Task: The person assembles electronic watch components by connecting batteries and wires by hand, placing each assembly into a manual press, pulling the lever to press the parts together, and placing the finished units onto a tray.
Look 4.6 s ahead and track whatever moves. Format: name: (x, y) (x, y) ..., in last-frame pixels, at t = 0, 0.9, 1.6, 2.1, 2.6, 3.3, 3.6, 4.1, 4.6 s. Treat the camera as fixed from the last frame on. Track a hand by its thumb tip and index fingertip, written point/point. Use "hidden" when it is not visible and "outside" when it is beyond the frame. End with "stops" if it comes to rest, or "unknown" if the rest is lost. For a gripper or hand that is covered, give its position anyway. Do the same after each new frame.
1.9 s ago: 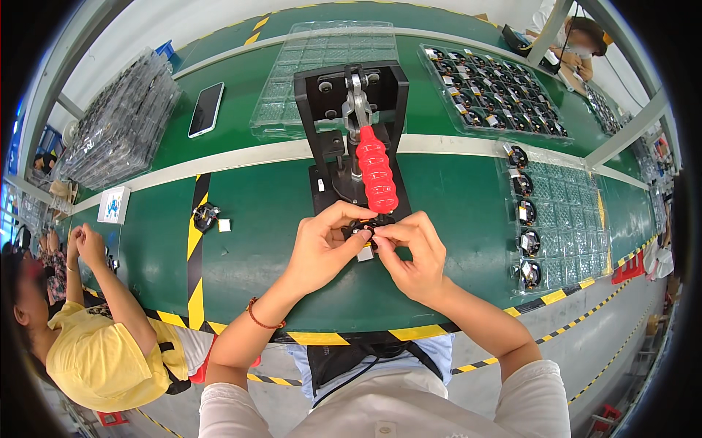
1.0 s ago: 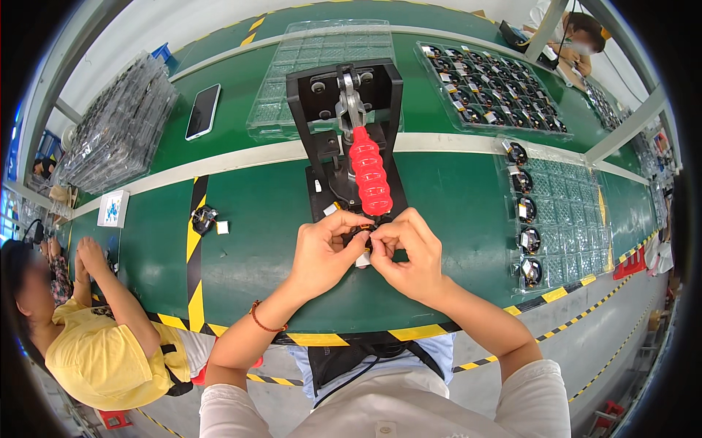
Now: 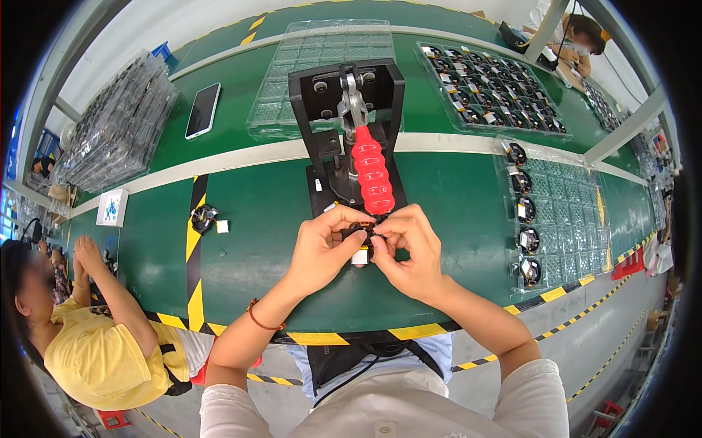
red-handled press lever: (372, 172) (390, 126) (320, 30) (320, 30) (320, 30) (317, 18) (344, 19) (365, 172) (365, 172)
round black watch assembly: hidden (362, 244) (355, 214) (475, 164) (533, 157) stops
round black watch assembly: (359, 234) (236, 225) (300, 235) (326, 222) (340, 223) (364, 221) (363, 222) (357, 225) (357, 225)
round black watch assembly: (204, 218) (204, 218) (204, 218) (204, 218) (204, 218) (204, 218) (204, 218) (201, 219) (291, 231)
left hand: (363, 233)/(369, 221) (244, 224)/(252, 203) (299, 248)/(286, 216) (319, 239)/(308, 203) (340, 239)/(335, 199) (361, 238)/(357, 215) (358, 238)/(355, 221) (205, 206)/(185, 181) (304, 231)/(309, 207)
right hand: (377, 239)/(381, 229) (310, 119)/(369, 116) (355, 240)/(350, 202) (477, 179)/(481, 167) (535, 165)/(534, 137) (305, 30)/(305, 45) (325, 80)/(317, 30) (419, 199)/(434, 145) (385, 250)/(359, 255)

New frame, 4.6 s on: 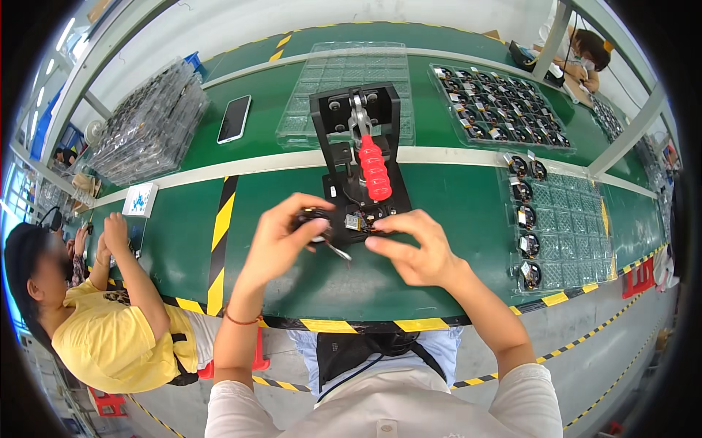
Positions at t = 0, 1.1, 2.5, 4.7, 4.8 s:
round black watch assembly: (311, 224) (372, 232) (367, 230) stops
left hand: (323, 227)/(328, 206) (370, 236)/(373, 241) (372, 235)/(370, 218) (365, 230)/(372, 219) (364, 230)/(372, 219)
right hand: (392, 247)/(369, 246) (380, 252)/(378, 243) (386, 239)/(384, 227) (379, 242)/(374, 230) (379, 242)/(374, 231)

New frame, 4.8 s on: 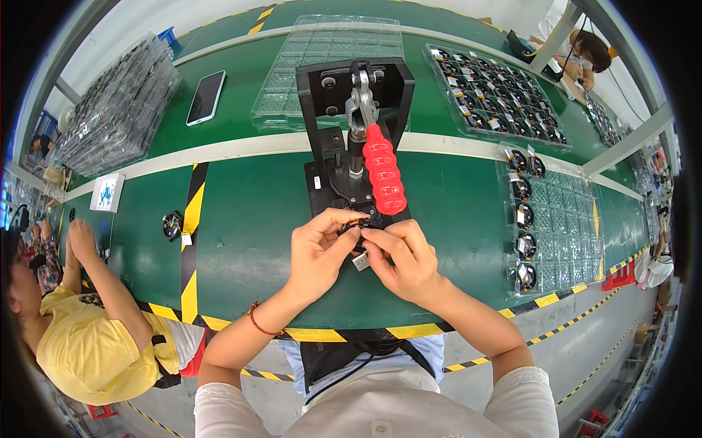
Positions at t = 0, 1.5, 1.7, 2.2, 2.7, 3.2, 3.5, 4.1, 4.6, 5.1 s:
red-handled press lever: (383, 171) (383, 171) (383, 171) (383, 171) (383, 171) (352, 1) (371, 175) (376, 171) stops
round black watch assembly: hidden (364, 216) (361, 207) (546, 181) (544, 186) (541, 192) stops
round black watch assembly: (356, 233) (200, 220) (251, 252) (327, 239) (358, 213) (365, 217) (364, 216) (357, 224) hidden hidden
round black watch assembly: (172, 224) (172, 224) (172, 224) (172, 224) (172, 224) (172, 224) (172, 224) (177, 226) (312, 227) (359, 238)
left hand: (356, 228)/(365, 216) (200, 190)/(203, 176) (231, 221)/(233, 193) (318, 259)/(321, 227) (356, 231)/(344, 209) (359, 228)/(346, 213) (361, 229)/(351, 220) (186, 232)/(172, 206) (307, 231)/(318, 203) (360, 239)/(364, 225)
right hand: (372, 242)/(369, 231) (368, 219)/(368, 189) (351, 234)/(349, 192) (534, 191)/(540, 163) (530, 152)/(526, 123) outside/(316, 14) (372, 172)/(362, 183) (449, 195)/(442, 153) (363, 259)/(345, 251) (364, 260)/(372, 250)

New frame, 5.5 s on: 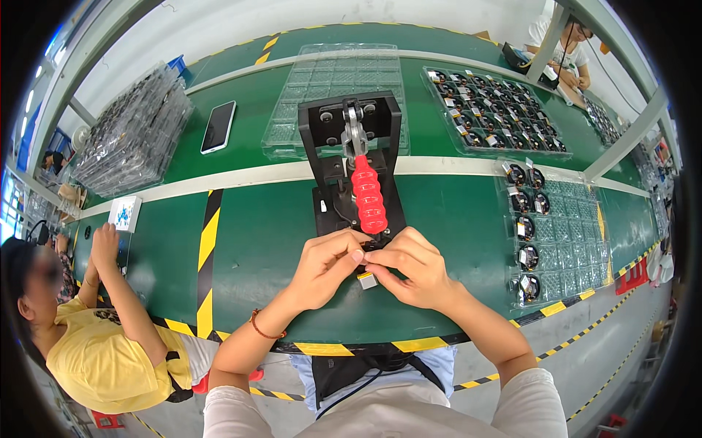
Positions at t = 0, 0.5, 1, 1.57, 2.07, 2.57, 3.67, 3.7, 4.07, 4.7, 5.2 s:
red-handled press lever: (367, 196) (367, 196) (367, 196) (367, 196) (367, 196) (367, 196) (367, 196) (367, 196) (371, 196) (332, 61) (332, 61)
round black watch assembly: (361, 245) (361, 245) (361, 245) (361, 245) (361, 245) (361, 245) (361, 245) (361, 245) (361, 245) (361, 245) (381, 219)
round black watch assembly: (362, 256) (366, 252) (359, 247) (358, 250) (358, 249) (358, 250) (354, 241) (350, 238) (328, 245) (245, 280) (345, 253)
left hand: (361, 256)/(360, 261) (363, 250)/(367, 255) (365, 243)/(372, 228) (366, 246)/(365, 238) (367, 251)/(370, 233) (362, 253)/(367, 237) (353, 236)/(356, 223) (347, 232)/(350, 218) (332, 238)/(340, 220) (241, 270)/(246, 242) (324, 250)/(327, 239)
right hand: (373, 266)/(373, 258) (382, 255)/(380, 251) (380, 249)/(380, 242) (379, 252)/(382, 245) (378, 252)/(377, 242) (377, 257)/(372, 250) (391, 238)/(394, 214) (386, 226)/(383, 199) (327, 175)/(360, 163) (388, 123)/(402, 121) (365, 241)/(367, 204)

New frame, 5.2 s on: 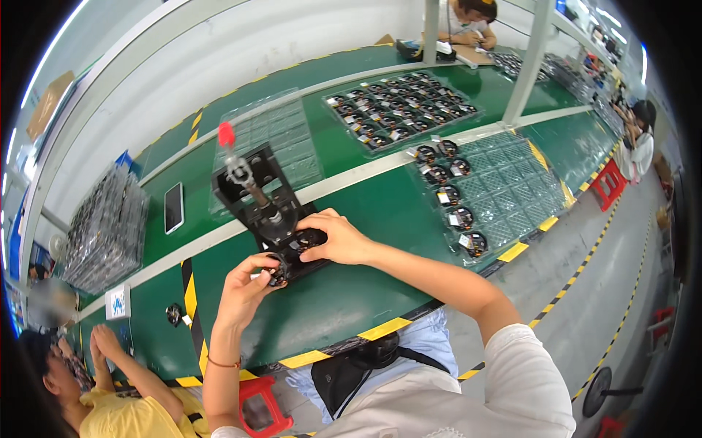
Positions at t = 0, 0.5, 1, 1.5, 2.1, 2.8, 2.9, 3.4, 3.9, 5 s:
red-handled press lever: (226, 135) (226, 135) (226, 135) (215, 123) (265, 222) stops
round black watch assembly: (310, 239) (479, 187) (474, 187) (468, 187) stops
round black watch assembly: (274, 269) (285, 259) (288, 261) stops
round black watch assembly: (174, 314) (174, 314) (174, 314) (174, 314) (174, 314) (227, 286) (260, 273) (292, 265) (292, 266) (284, 259)
left hand: (271, 277)/(271, 268) (290, 279)/(282, 258) (302, 272)/(296, 253) (309, 272)/(302, 257) (235, 269)/(234, 263) (234, 282)/(235, 269) (265, 268)/(268, 254) (299, 272)/(301, 264) (301, 264)/(300, 270) (294, 259)/(290, 241)
right hand: (308, 261)/(300, 232) (481, 202)/(473, 168) (403, 160)/(392, 128) (214, 131)/(207, 125) (302, 219)/(275, 197) (314, 265)/(292, 266) (310, 278)/(287, 282) (313, 276)/(301, 269) (313, 270)/(299, 257) (312, 265)/(305, 260)

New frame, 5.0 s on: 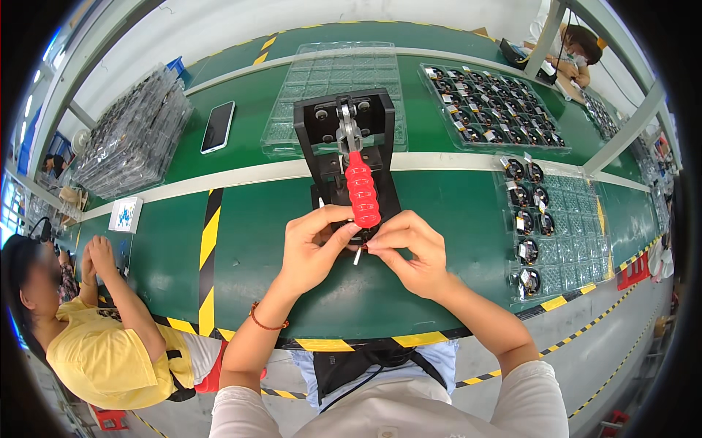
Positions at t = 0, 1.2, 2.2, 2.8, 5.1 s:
red-handled press lever: (362, 192) (362, 192) (362, 192) (357, 194) (340, 65)
round black watch assembly: (353, 235) (356, 239) (357, 240) (289, 219) (361, 240)
left hand: (356, 233)/(358, 212) (360, 238)/(367, 218) (364, 232)/(369, 222) (287, 218)/(294, 191) (357, 254)/(355, 235)
right hand: (376, 248)/(375, 242) (375, 239)/(375, 231) (376, 239)/(380, 228) (336, 206)/(340, 172) (329, 64)/(332, 67)

